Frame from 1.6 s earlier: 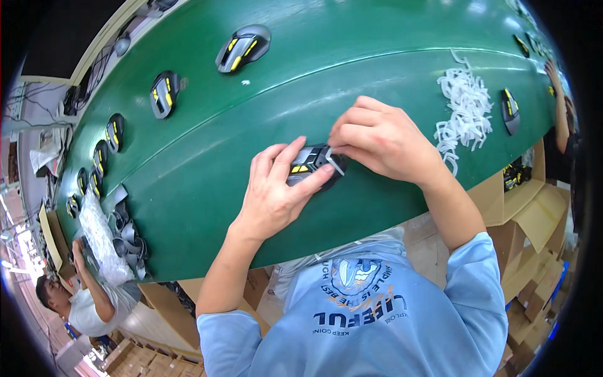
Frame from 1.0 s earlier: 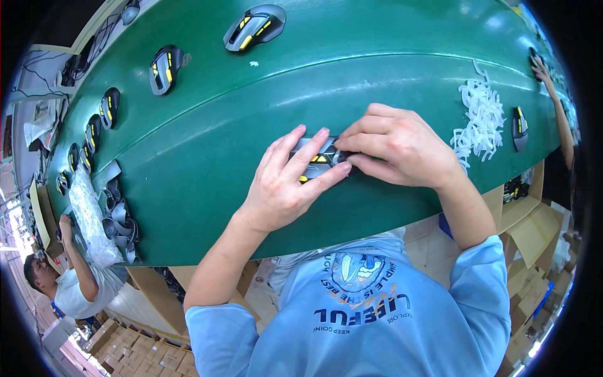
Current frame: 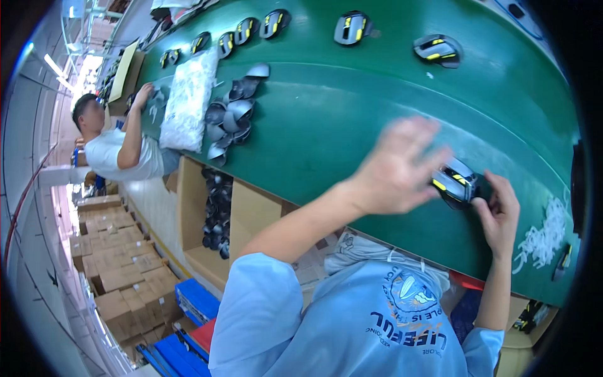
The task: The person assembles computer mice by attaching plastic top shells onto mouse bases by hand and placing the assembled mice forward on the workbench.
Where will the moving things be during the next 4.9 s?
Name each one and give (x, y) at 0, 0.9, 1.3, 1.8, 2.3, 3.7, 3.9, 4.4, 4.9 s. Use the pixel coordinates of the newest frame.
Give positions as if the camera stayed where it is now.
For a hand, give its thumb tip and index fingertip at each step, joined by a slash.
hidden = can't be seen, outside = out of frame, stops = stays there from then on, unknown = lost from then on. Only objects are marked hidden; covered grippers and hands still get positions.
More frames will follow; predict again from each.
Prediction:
black and yellow mouse body: (456, 182) (426, 180) (430, 187) (434, 196) (434, 190) (408, 25) stops
black and yellow mouse body: (351, 28) (351, 28) (351, 28) (351, 28) (351, 28) (271, 27) (360, 89) (425, 171) (444, 179)
gray curved mouse shell: hidden (487, 183) (468, 186) (472, 198) (467, 196) hidden hidden hidden hidden
translucent white plastic strip: hidden hidden hidden hidden hidden hidden hidden (520, 218) (476, 200)
left hand: (430, 188)/(446, 152) (449, 204)/(459, 151) unknown
right hand: (477, 199)/(486, 172) (497, 190)/(499, 158) (462, 202)/(471, 170) (462, 215)/(477, 176) (457, 213)/(470, 180) (494, 221)/(500, 213) (530, 234)/(533, 228) (523, 226)/(528, 220) (484, 197)/(484, 186)

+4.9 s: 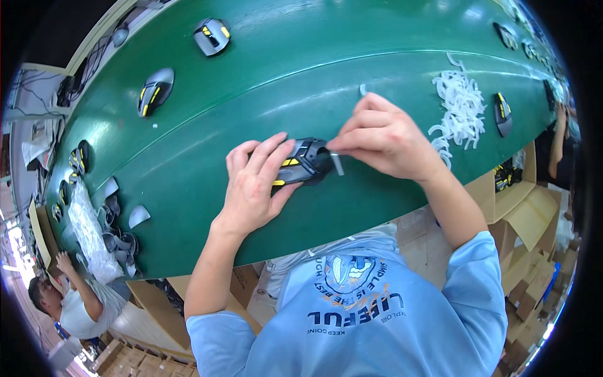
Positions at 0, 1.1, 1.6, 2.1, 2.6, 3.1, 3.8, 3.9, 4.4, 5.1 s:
black and yellow mouse body: (300, 163) (290, 169) (282, 157) (273, 157) (297, 154) (293, 157) (295, 156) (305, 157) (311, 150) (300, 161)
gray curved mouse shell: (139, 216) (139, 216) (139, 216) (215, 182) (328, 130) (320, 147) (327, 145) (335, 141) (334, 135) (328, 151)
translucent white plastic strip: (363, 90) (371, 102) stops
left hand: (290, 182)/(288, 140) (298, 188)/(307, 163) (235, 177)/(199, 149) (197, 184)/(193, 159) (306, 173)/(288, 130) (306, 176)/(290, 133) (314, 176)/(296, 132) (325, 172)/(308, 129) (327, 165)/(309, 127) (312, 180)/(301, 137)
right hand: (346, 151)/(335, 144) (328, 177)/(309, 151) (333, 166)/(315, 117) (298, 181)/(273, 148) (342, 126)/(327, 106) (325, 170)/(308, 130) (330, 166)/(316, 126) (339, 168)/(328, 122) (346, 151)/(333, 113) (334, 170)/(321, 131)

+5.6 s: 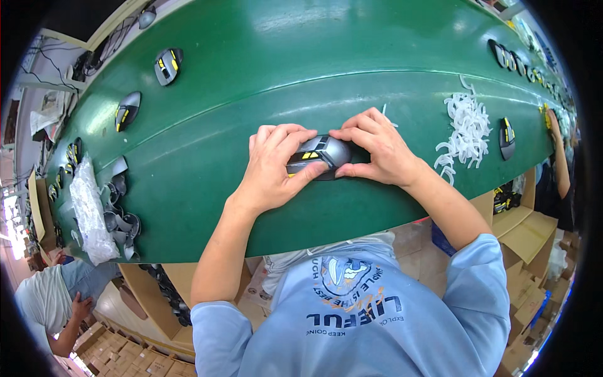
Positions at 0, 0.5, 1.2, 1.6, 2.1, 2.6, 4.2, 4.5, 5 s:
black and yellow mouse body: (313, 156) (295, 157) (308, 166) (312, 61) (217, 64) stops
black and yellow mouse body: (507, 138) (507, 138) (507, 138) (507, 138) (507, 138) (507, 138) (317, 194) (318, 201) (326, 197)
gray curved mouse shell: (338, 152) hidden hidden (329, 50) hidden hidden (205, 64) stops
gray curved mouse shell: (508, 152) (508, 152) (508, 152) (508, 152) (508, 152) (508, 152) (334, 194) (340, 205) (353, 196)
left hand: (321, 168)/(311, 133) (399, 123)/(371, 70) (293, 173)/(284, 135) (310, 89)/(284, 42) (155, 164)/(132, 162) (246, 183)/(235, 159) (333, 224)/(323, 168) (332, 227)/(319, 174) (326, 218)/(325, 169)
right hand: (341, 173)/(334, 133) (329, 173)/(325, 121) (302, 178)/(288, 153) (345, 147)/(345, 120) (351, 156)/(347, 144) (342, 211)/(343, 200) (332, 214)/(335, 176) (331, 215)/(340, 185) (339, 223)/(342, 182)

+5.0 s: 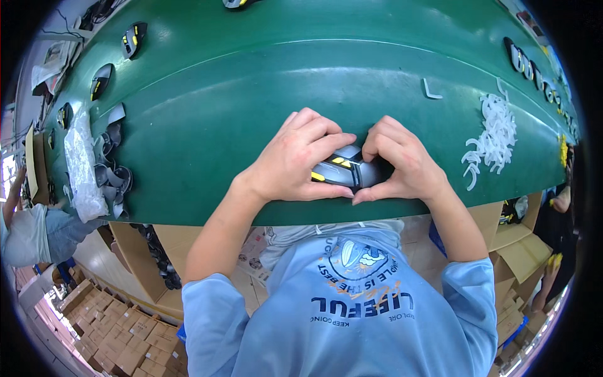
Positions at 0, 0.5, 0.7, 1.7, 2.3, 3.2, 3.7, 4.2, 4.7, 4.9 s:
black and yellow mouse body: (341, 170) (328, 156) (329, 161) (332, 207) (322, 260) (323, 217) (325, 202) (321, 198) stops
gray curved mouse shell: (370, 173) (358, 162) (357, 167) (362, 226) (361, 226) (360, 225) (346, 209) (336, 179) (349, 199) (350, 191)
left hand: (342, 192)/(350, 138) (337, 183)/(336, 124) (335, 186)/(335, 130) (349, 235)/(325, 205) (326, 277)/(314, 272) (342, 249)/(306, 231) (342, 233)/(304, 205) (297, 184)/(308, 174) (322, 218)/(311, 194) (327, 213)/(311, 189)
right hand: (356, 200)/(367, 155) (345, 187)/(364, 140) (345, 187)/(360, 149) (362, 230)/(363, 208) (349, 287)/(349, 271) (343, 257)/(357, 190) (354, 214)/(361, 173) (359, 191)/(361, 169) (358, 221)/(354, 194) (346, 223)/(358, 164)

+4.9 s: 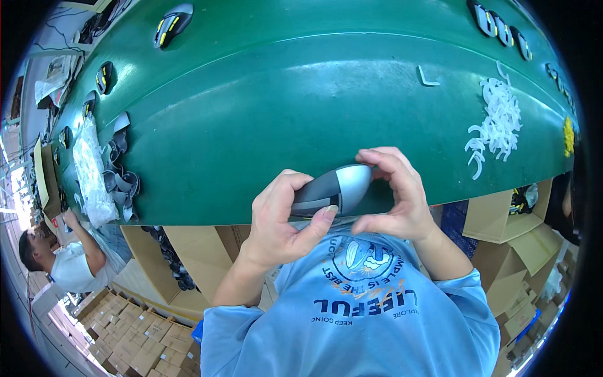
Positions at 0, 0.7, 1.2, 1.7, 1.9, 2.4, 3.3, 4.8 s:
black and yellow mouse body: (322, 193) (317, 146) (315, 144) (327, 139) (328, 144) (329, 142) (342, 134) (314, 134)
gray curved mouse shell: (354, 186) (379, 139) (344, 138) (370, 129) (407, 118) (371, 129) (369, 127) (344, 127)
left hand: (330, 208)/(314, 184) (315, 148)/(293, 110) (322, 162)/(312, 118) (327, 162)/(311, 111) (328, 165)/(313, 114) (323, 162)/(310, 113) (341, 154)/(325, 108) (319, 155)/(298, 113)
right hand: (349, 217)/(359, 158) (369, 163)/(378, 108) (334, 155)/(329, 111) (365, 152)/(356, 97) (412, 143)/(398, 75) (369, 159)/(364, 101) (360, 155)/(356, 109) (341, 151)/(328, 104)

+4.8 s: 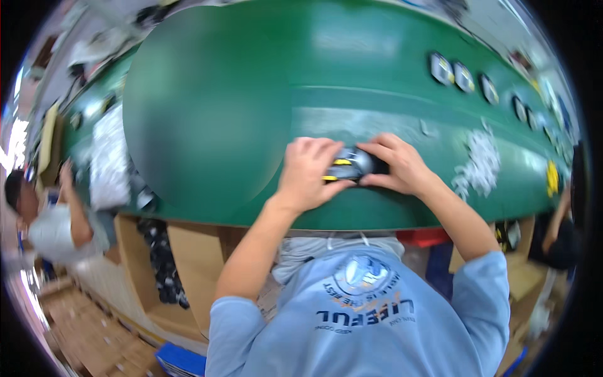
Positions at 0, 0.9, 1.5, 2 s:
black and yellow mouse body: (347, 165) (337, 160) (340, 172) (286, 44)
gray curved mouse shell: (370, 163) (363, 168) (358, 172) hidden
left hand: (347, 183)/(340, 145) (424, 143)/(403, 105) (337, 191)/(340, 150) (301, 79)/(282, 47)
right hand: (364, 182)/(361, 144) (362, 185)/(369, 144) (359, 191)/(354, 154) (397, 202)/(409, 185)

